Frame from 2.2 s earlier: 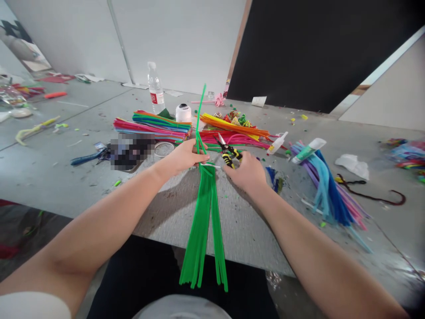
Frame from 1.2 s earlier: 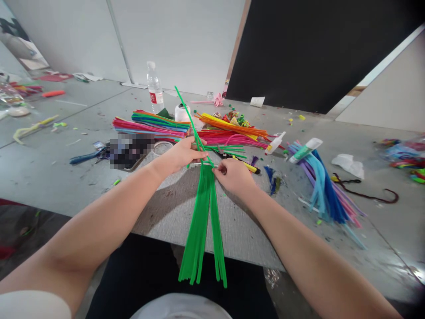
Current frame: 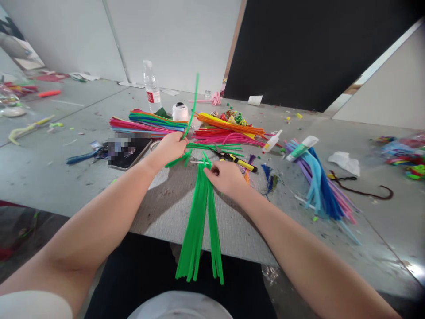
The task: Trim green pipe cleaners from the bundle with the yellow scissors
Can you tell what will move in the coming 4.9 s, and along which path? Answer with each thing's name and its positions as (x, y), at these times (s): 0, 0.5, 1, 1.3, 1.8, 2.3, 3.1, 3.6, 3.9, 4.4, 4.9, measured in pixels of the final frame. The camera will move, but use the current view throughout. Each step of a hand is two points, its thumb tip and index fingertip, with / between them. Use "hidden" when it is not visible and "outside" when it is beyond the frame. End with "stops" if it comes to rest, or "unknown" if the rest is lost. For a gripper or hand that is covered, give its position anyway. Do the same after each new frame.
yellow and black scissors: (234, 159) (234, 159) (234, 159) (234, 159) (234, 159) (234, 159) (234, 159) (234, 159) (231, 160) (246, 145) (241, 155)
green pipe cleaner: (193, 110) (187, 147) (195, 86) (184, 121) (194, 141) (199, 134) (202, 123) (200, 107) (200, 104) (212, 118) (241, 112)
left hand: (188, 144)/(188, 146) (184, 157)/(180, 157) (196, 134)/(193, 136) (202, 141)/(200, 142) (205, 144)/(199, 145) (202, 141)/(208, 144) (204, 142)/(214, 143) (203, 135)/(205, 140) (204, 134)/(205, 144) (207, 140)/(205, 149) (214, 151)/(208, 160)
right hand: (206, 170)/(212, 177) (207, 170)/(211, 176) (207, 167)/(208, 166) (197, 174)/(196, 166) (194, 190)/(194, 178) (199, 175)/(197, 175) (202, 174)/(200, 176) (226, 174)/(243, 166) (235, 173)/(243, 166) (247, 161)/(248, 155) (249, 176)/(239, 161)

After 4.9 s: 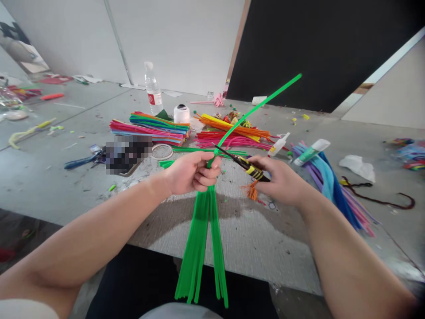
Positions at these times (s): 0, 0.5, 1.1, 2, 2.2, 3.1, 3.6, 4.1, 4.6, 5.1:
yellow and black scissors: (249, 167) (247, 171) (244, 172) (250, 161) (252, 165) (296, 150) hidden hidden (284, 169) (259, 164)
green pipe cleaner: (247, 115) (251, 113) (248, 122) (221, 154) (220, 155) (246, 163) (237, 167) (235, 167) (233, 165) (220, 126)
left hand: (217, 158)/(211, 167) (217, 160)/(217, 168) (218, 159)/(214, 166) (212, 166)/(206, 164) (209, 165)/(205, 168) (231, 171)/(227, 177) (234, 174)/(236, 184) (234, 180)/(237, 190) (232, 173)/(231, 181) (211, 145)/(216, 151)
right hand: (255, 183)/(243, 167) (249, 186)/(242, 175) (246, 183)/(245, 178) (242, 169)/(250, 174) (240, 171)/(248, 173) (242, 163)/(247, 166) (229, 171)/(238, 177) (228, 175)/(236, 176) (237, 173)/(240, 169) (255, 177)/(250, 162)

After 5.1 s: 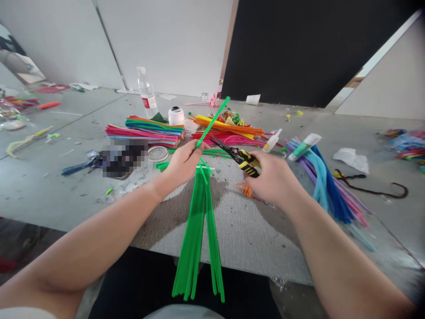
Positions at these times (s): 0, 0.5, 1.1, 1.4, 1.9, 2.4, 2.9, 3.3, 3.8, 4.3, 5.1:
yellow and black scissors: (242, 159) (233, 166) (234, 167) (235, 165) (241, 159) (250, 152) (259, 148) (241, 154) (234, 156) (241, 155) (232, 161)
green pipe cleaner: (211, 126) (216, 133) (216, 135) (213, 141) (210, 163) (218, 151) (224, 167) (207, 173) (210, 171) (203, 164) (207, 169)
left hand: (203, 145)/(208, 150) (205, 151)/(207, 158) (204, 152)/(208, 160) (206, 152)/(208, 162) (205, 165)/(200, 164) (213, 159)/(202, 163) (224, 174)/(210, 175) (217, 167)/(216, 176) (214, 177)/(204, 182) (217, 166)/(208, 168) (214, 171)/(218, 166)
right hand: (248, 174)/(243, 159) (236, 179)/(234, 168) (237, 177)/(236, 174) (235, 176)/(240, 176) (237, 169)/(241, 166) (234, 160)/(239, 162) (231, 161)/(239, 158) (219, 171)/(226, 165) (218, 172)/(224, 167) (221, 170)/(227, 165) (217, 176)/(224, 165)

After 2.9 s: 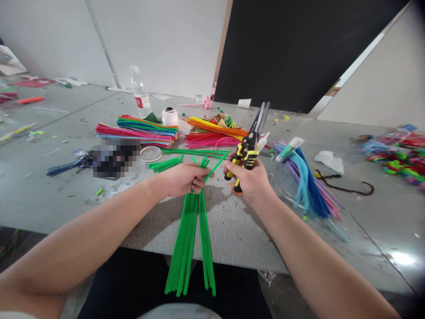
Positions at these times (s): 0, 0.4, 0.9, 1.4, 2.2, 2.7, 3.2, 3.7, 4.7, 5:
yellow and black scissors: (248, 149) (232, 155) (225, 156) (232, 155) (223, 161) (224, 159) (234, 155) (233, 155) (237, 154) (238, 155)
green pipe cleaner: (216, 167) (200, 172) (203, 171) (196, 164) (199, 168) (199, 169) (200, 172) (206, 185) (210, 183) (212, 183)
left hand: (216, 173)/(203, 174) (210, 167)/(209, 176) (207, 177)/(197, 182) (209, 166)/(201, 168) (207, 171)/(210, 166) (209, 161)/(211, 166) (212, 166)/(214, 172) (220, 181)/(226, 187) (225, 186)/(227, 197) (224, 187)/(227, 199)
right hand: (223, 162)/(230, 158) (211, 171)/(218, 165) (211, 172)/(216, 167) (213, 170)/(219, 165) (209, 175)/(216, 165) (207, 174)/(215, 166) (215, 164)/(223, 163) (215, 163)/(222, 165) (217, 169)/(224, 163) (219, 171)/(226, 165)

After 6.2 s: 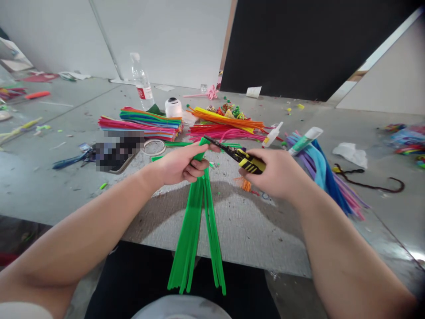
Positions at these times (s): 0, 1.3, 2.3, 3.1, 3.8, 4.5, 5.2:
yellow and black scissors: (242, 159) (240, 157) (242, 156) (247, 150) (247, 146) (239, 152) (238, 173)
green pipe cleaner: (201, 151) (183, 140) hidden hidden hidden hidden hidden
green pipe cleaner: (222, 144) (222, 144) (222, 144) (200, 135) (216, 144) (219, 155) (201, 123)
left hand: (209, 144)/(215, 154) (184, 143)/(180, 150) (178, 141)/(177, 141) (178, 143)/(174, 148) (224, 183)/(219, 177) (218, 181)/(216, 179) (210, 140)/(211, 150)
right hand: (243, 172)/(245, 168) (236, 168)/(242, 165) (237, 167)/(243, 161) (241, 161)/(247, 154) (225, 161)/(229, 158) (221, 160)/(231, 159) (230, 179)/(249, 166)

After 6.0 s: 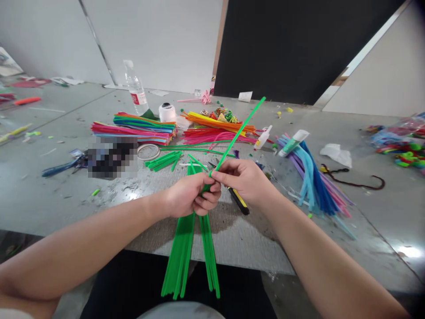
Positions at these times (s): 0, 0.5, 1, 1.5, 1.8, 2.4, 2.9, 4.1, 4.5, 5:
green pipe cleaner: (234, 142) (239, 143) (246, 152) (228, 147) (235, 152) (241, 154) (250, 151) (244, 151) (246, 151) (238, 151)
left hand: (217, 186)/(210, 189) (218, 187)/(209, 192) (222, 200)/(213, 203) (214, 176)/(218, 184) (214, 178)/(220, 187) (214, 177)/(213, 181) (214, 177)/(207, 189) (216, 173)/(211, 184) (214, 173)/(210, 187) (218, 183)/(218, 185)
right hand: (206, 177)/(216, 178) (214, 168)/(222, 172) (242, 146)/(250, 152) (280, 120)/(264, 137) (261, 129)/(271, 133) (216, 159)/(223, 171) (233, 147)/(238, 158) (208, 168)/(212, 174) (209, 170)/(213, 175) (212, 169)/(218, 175)

